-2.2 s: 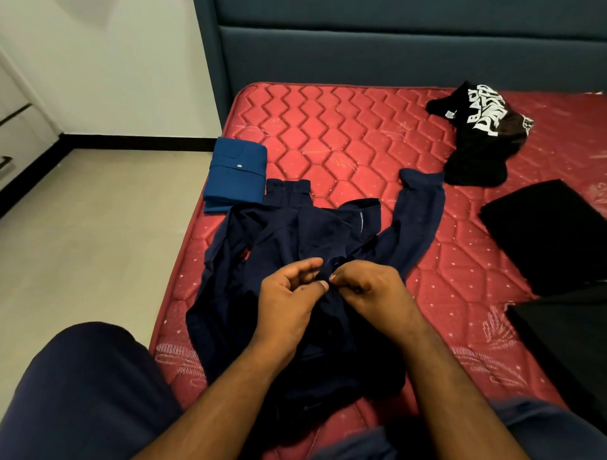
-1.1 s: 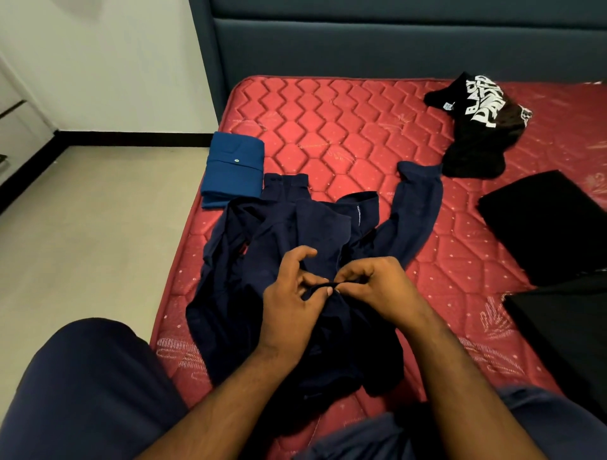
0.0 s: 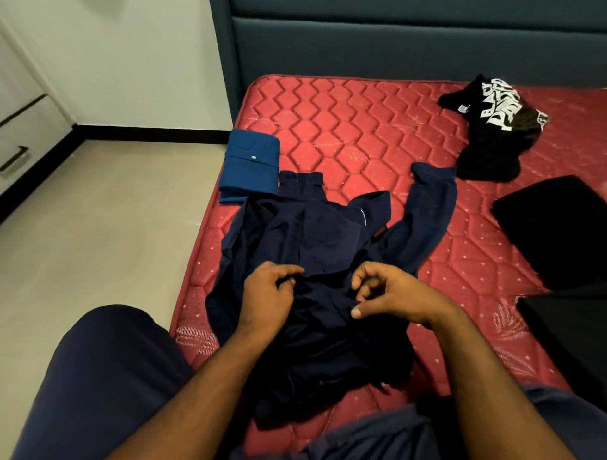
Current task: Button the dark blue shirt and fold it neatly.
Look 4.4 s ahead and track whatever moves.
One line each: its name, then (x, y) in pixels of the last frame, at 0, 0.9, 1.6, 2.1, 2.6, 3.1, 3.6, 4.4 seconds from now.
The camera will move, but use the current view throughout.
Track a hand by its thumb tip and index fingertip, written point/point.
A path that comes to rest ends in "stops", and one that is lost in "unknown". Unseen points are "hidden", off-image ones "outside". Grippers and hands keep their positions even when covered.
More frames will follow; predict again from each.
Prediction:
dark blue button-up shirt: (321, 294) (325, 292) (329, 298) (330, 301) (338, 307) (317, 291) (307, 289) (321, 268)
left hand: (288, 281)/(301, 267) (321, 270)/(325, 271) (335, 266)/(345, 265) (343, 282)/(344, 274) (353, 276)/(361, 281) (255, 273)/(253, 253) (268, 235)/(266, 233) (262, 212)/(270, 189)
right hand: (351, 315)/(356, 292) (341, 296)/(336, 294) (347, 276)/(352, 274) (347, 281)/(341, 273) (358, 267)/(361, 271) (403, 270)/(395, 254) (340, 229)/(327, 214) (478, 270)/(463, 251)

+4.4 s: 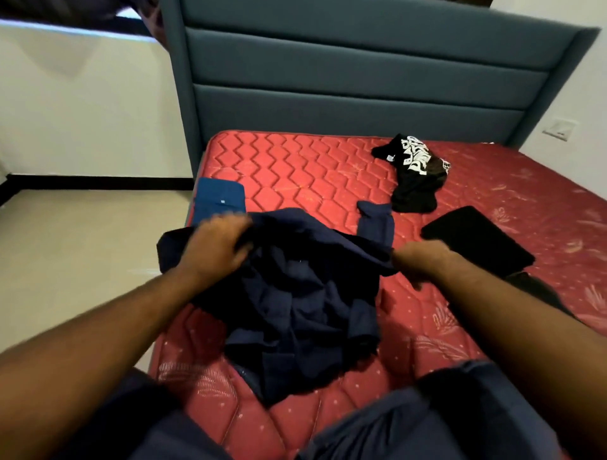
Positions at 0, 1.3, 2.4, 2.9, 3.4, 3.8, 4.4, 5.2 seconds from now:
dark blue button-up shirt: (296, 289) (305, 119) (285, 259) outside (316, 166) (297, 229) (309, 225) (301, 238)
left hand: (243, 245)/(249, 226) (214, 30)/outside (151, 198)/(159, 207) outside (241, 249)/(248, 235) (246, 279)/(239, 273) (230, 335)/(215, 337) (229, 259)/(221, 260)
right hand: (413, 278)/(402, 265) outside (449, 215)/(438, 220) outside (402, 210)/(392, 192) (386, 300)/(377, 279) (407, 309)/(394, 296) (355, 289)/(357, 287)

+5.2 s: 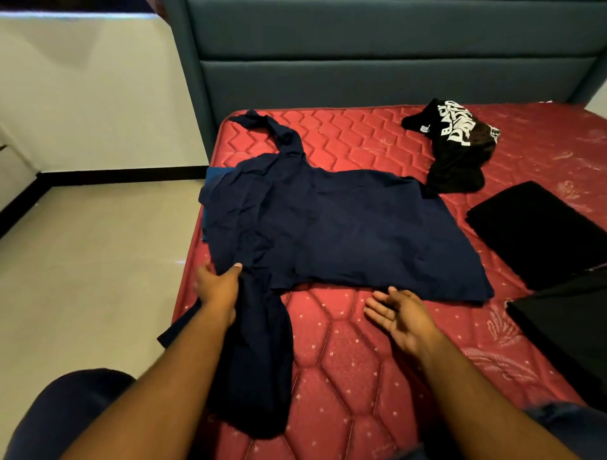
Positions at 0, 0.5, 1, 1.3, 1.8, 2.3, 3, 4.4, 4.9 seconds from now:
dark blue button-up shirt: (322, 232) (317, 234) (314, 239) (319, 240) (315, 241) (315, 242) (329, 244) (321, 242) (321, 242)
left hand: (239, 260)/(231, 261) (212, 295)/(201, 281) (282, 291)/(284, 256) (295, 314)/(290, 277) (332, 321)/(336, 291) (354, 323)/(354, 295) (347, 339)/(352, 316) (308, 268)/(293, 241) (202, 287)/(185, 282)
right hand: (388, 291)/(391, 288) (398, 287)/(402, 295) (437, 288)/(443, 295) (443, 296)/(455, 298) (388, 294)/(389, 282) (423, 309)/(420, 298) (501, 331)/(499, 325) (429, 272)/(452, 263) (340, 307)/(351, 276)

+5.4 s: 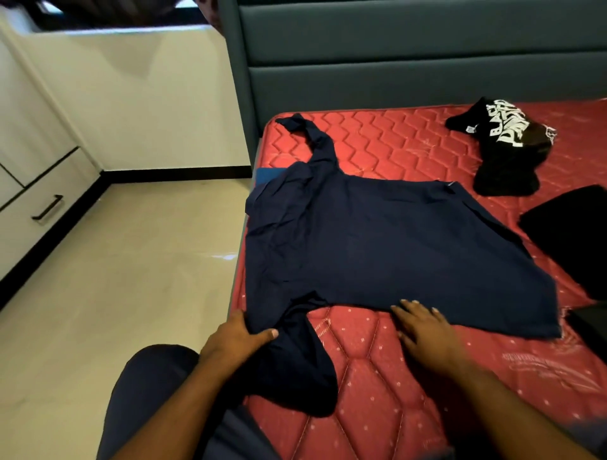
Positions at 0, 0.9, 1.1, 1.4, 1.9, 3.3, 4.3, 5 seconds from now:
dark blue button-up shirt: (370, 247) (374, 245) (375, 237) (373, 221) (373, 220) (373, 223) (373, 258) (380, 256)
left hand: (280, 328)/(249, 314) (294, 312)/(293, 277) (290, 278)/(295, 274) (321, 210)/(324, 207) (267, 243)/(259, 229) (263, 230)/(251, 232) (295, 296)/(290, 301) (357, 267)/(341, 261)
right hand: (397, 327)/(392, 299) (458, 331)/(449, 308) (481, 309)/(472, 301) (479, 250)/(480, 250) (300, 334)/(295, 294) (375, 274)/(373, 258) (514, 309)/(515, 317) (509, 297)/(513, 292)

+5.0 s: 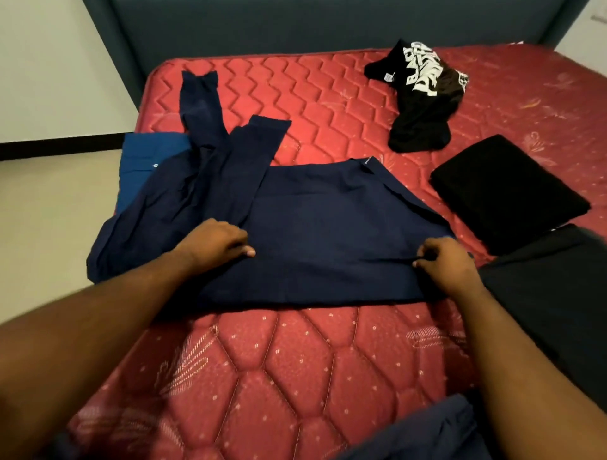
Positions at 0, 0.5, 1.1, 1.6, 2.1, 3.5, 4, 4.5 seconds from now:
dark blue button-up shirt: (280, 237) (282, 235) (274, 234) (274, 234) (280, 237) (260, 239) (260, 237) (273, 235)
left hand: (254, 254)/(235, 248) (269, 260)/(261, 246) (289, 321)/(311, 288) (303, 317)/(318, 280) (115, 303)/(96, 272) (220, 272)/(225, 247) (219, 271)/(224, 249) (212, 271)/(222, 244)
right hand: (417, 266)/(419, 261) (419, 249)/(422, 234) (376, 275)/(397, 245) (407, 267)/(433, 242) (322, 288)/(341, 248) (240, 168)/(221, 145) (244, 158)/(240, 156) (342, 160)/(340, 154)

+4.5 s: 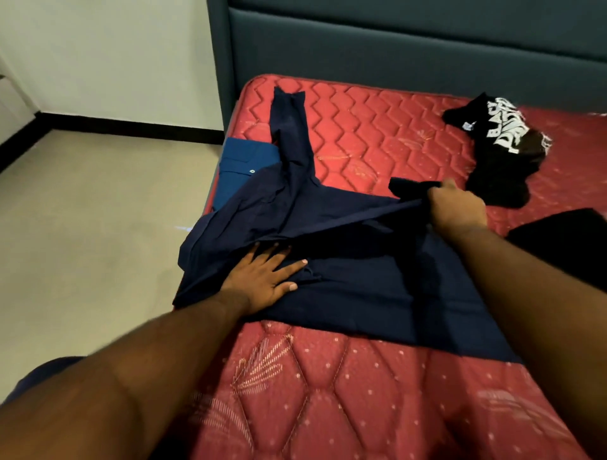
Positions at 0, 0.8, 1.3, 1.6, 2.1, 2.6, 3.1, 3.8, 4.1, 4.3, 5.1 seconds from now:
dark blue button-up shirt: (356, 261) (361, 266) (357, 269) (358, 270) (356, 266) (347, 264) (353, 253) (361, 267) (360, 267) (361, 263) (350, 309)
left hand: (297, 283)/(303, 258) (217, 291)/(223, 273) (202, 288)/(208, 275) (196, 306)/(207, 288) (191, 298)/(190, 289) (285, 295)/(304, 279) (383, 323)/(380, 273) (290, 331)/(313, 304) (266, 312)/(300, 277) (241, 299)/(274, 270) (247, 268)/(235, 234)
right hand: (439, 205)/(436, 198) (487, 335)/(474, 305) (508, 355)/(494, 337) (517, 372)/(507, 356) (321, 315)/(326, 292) (353, 300)/(367, 269) (399, 318)/(424, 274) (453, 366)/(434, 312) (474, 355)/(451, 301) (488, 346)/(468, 304) (400, 343)/(412, 308)

